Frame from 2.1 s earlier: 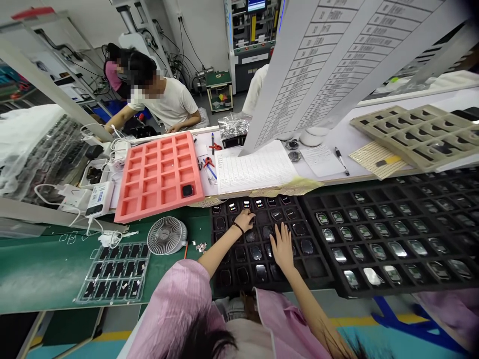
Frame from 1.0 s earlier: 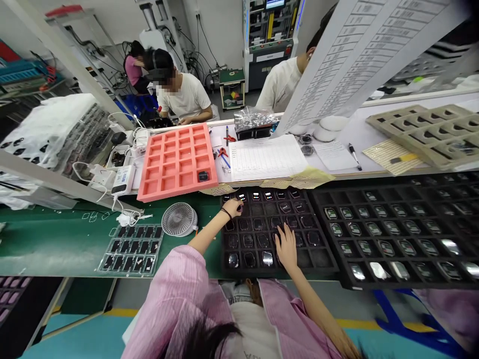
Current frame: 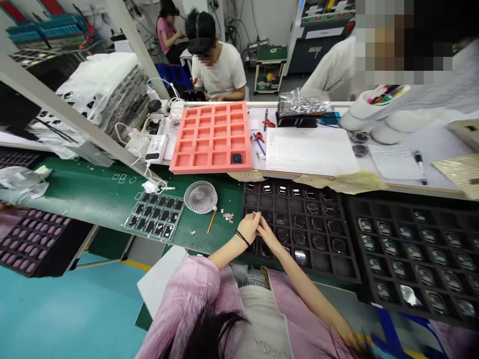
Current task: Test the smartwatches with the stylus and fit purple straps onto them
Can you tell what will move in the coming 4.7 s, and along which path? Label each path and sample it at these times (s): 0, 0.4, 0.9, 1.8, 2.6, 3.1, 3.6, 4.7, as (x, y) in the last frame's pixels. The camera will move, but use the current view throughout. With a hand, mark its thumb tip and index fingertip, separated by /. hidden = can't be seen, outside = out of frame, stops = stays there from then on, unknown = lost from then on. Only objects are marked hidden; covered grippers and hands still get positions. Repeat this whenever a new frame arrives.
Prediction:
stack of purple smartwatch bodies: (261, 218) (261, 229) (261, 222) (263, 225) (262, 226) (259, 223) (258, 226) (263, 222)
small watch button piece: hidden hidden hidden hidden (222, 223) (250, 219) (251, 219) hidden
left hand: (254, 230)/(261, 217) (230, 219)/(232, 219) (228, 223)/(230, 223) (224, 223)/(227, 223) (222, 223)/(224, 223) (251, 221)/(250, 220) (252, 222)/(248, 219) (230, 216)/(230, 216)
right hand: (253, 222)/(251, 213) (261, 223)/(257, 218) (265, 216)/(257, 212) (267, 218)/(259, 214) (267, 219)/(259, 215) (263, 218)/(258, 211) (260, 220)/(254, 213) (269, 215)/(262, 211)

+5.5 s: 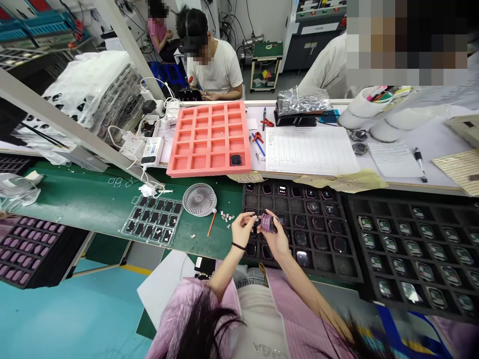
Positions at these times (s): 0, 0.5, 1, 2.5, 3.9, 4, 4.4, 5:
stack of purple smartwatch bodies: (267, 223) (268, 224) (264, 227) (266, 246) (268, 240) (267, 240) (267, 243) (273, 229)
left hand: (255, 217)/(253, 214) (262, 219)/(262, 217) (248, 222)/(252, 219) (260, 249)/(260, 247) (264, 236)/(265, 236) (263, 236)/(265, 236) (267, 243)/(256, 231) (270, 239)/(277, 223)
right hand: (273, 218)/(267, 212) (271, 219)/(267, 212) (266, 221)/(264, 213) (260, 235)/(258, 244) (264, 225)/(257, 233) (263, 226)/(257, 235) (263, 231)/(257, 239) (267, 228)/(272, 213)

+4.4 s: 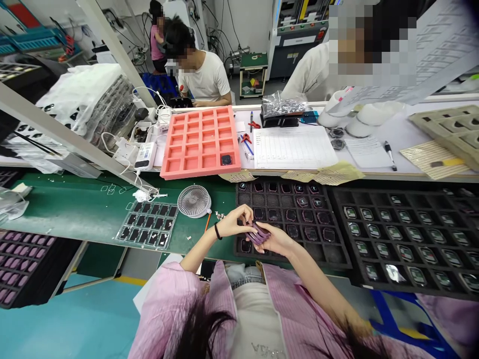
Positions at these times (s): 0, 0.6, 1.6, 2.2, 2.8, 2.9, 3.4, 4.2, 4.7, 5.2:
stack of purple smartwatch bodies: (258, 234) (265, 223) (294, 226) (322, 213) (335, 225) (334, 225) (334, 223) (331, 225) (328, 223) (318, 226)
purple smartwatch body: hidden hidden (248, 211) (279, 197) hidden hidden hidden hidden hidden hidden
left hand: (257, 233)/(247, 224) (262, 232)/(268, 217) (264, 213)/(258, 205) (279, 200)/(281, 194) (292, 208)/(303, 200) (294, 207)/(305, 199) (306, 205)/(317, 201) (298, 188)/(307, 181) (283, 194)/(293, 186) (239, 191)/(241, 181)
right hand: (254, 224)/(249, 232) (258, 222)/(263, 208) (288, 225)/(282, 219) (316, 209)/(317, 207) (331, 219)/(331, 217) (331, 219)/(330, 217) (333, 218)/(332, 217) (329, 219)/(327, 218) (324, 219)/(323, 218) (314, 221)/(313, 219)

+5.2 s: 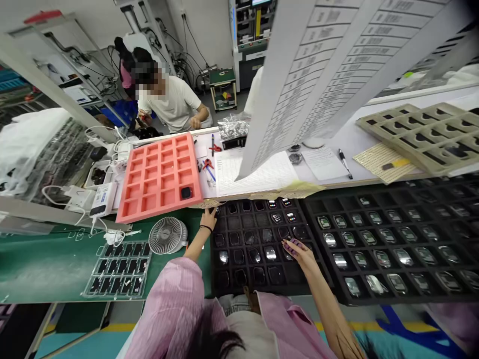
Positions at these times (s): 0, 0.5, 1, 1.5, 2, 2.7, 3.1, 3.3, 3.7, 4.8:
stack of purple smartwatch bodies: (294, 247) (293, 247) (293, 247) (293, 246) (294, 246) (294, 247) (293, 246) (293, 246) (293, 246) (254, 235)
left hand: (213, 218)/(216, 206) (218, 228)/(224, 214) (210, 224)/(214, 211) (267, 221)/(276, 213) (273, 220)/(278, 216) (266, 222)/(275, 210) (265, 223)/(275, 213) (267, 225)/(278, 218) (263, 223)/(272, 211) (222, 226)/(221, 214)
right hand: (288, 242)/(289, 239) (287, 243)/(289, 239) (287, 243)/(288, 239) (288, 242)/(289, 238) (289, 241)/(289, 237) (288, 241)/(289, 237) (287, 241)/(289, 237) (287, 241)/(289, 237) (287, 241)/(288, 237) (251, 234)/(252, 228)

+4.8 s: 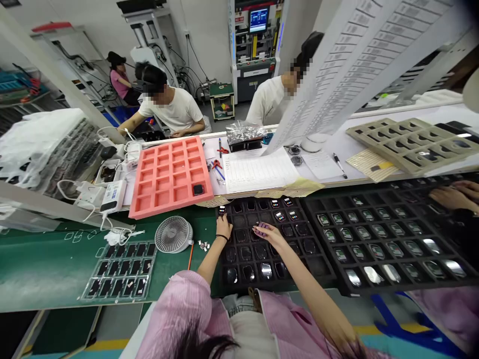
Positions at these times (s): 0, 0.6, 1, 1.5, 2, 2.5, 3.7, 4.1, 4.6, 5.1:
stack of purple smartwatch bodies: (261, 230) (258, 220) hidden hidden hidden hidden hidden hidden hidden hidden
stack of purple smartwatch bodies: hidden hidden hidden hidden hidden hidden (279, 234) (272, 237) (242, 258) (244, 253)
left hand: (228, 225)/(226, 214) (257, 228)/(259, 213) (246, 226)/(248, 213) (232, 238)/(237, 231) (227, 243)/(231, 233) (237, 242)/(244, 234) (273, 236)/(279, 231) (268, 241)/(274, 230) (219, 255)/(220, 247) (208, 251)/(211, 250)
right hand: (258, 230)/(258, 225) (258, 212)/(256, 217) (260, 214)/(258, 213) (254, 232)/(255, 219) (256, 235)/(257, 221) (257, 232)/(258, 219) (285, 246)/(285, 233) (272, 238)/(271, 230) (241, 251)/(237, 247) (244, 244)/(237, 243)

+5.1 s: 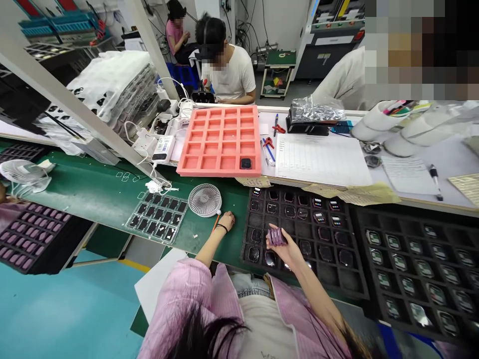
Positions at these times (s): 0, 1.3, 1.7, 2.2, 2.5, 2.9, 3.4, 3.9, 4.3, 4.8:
stack of purple smartwatch bodies: (277, 236) (283, 239) (285, 241) (272, 255) (266, 255) (280, 243) (277, 236) (275, 235) (276, 231) (277, 231)
small watch button piece: hidden hidden hidden hidden hidden hidden (227, 219) (244, 218) (270, 222) hidden
left hand: (232, 223)/(235, 223) (271, 241)/(274, 241) (271, 243)/(275, 245) (269, 261)/(262, 254) (255, 251)/(247, 244) (229, 224)/(229, 222) (229, 223)/(228, 222) (244, 219)/(243, 219) (270, 225)/(270, 221) (265, 231)/(274, 225)
right hand: (280, 229)/(271, 225) (285, 227)/(273, 224) (286, 228)/(271, 224) (272, 244)/(262, 240) (266, 243)/(256, 242) (284, 233)/(273, 227) (280, 227)/(270, 220) (281, 228)/(273, 219) (279, 228)/(279, 216) (278, 228)/(278, 215)

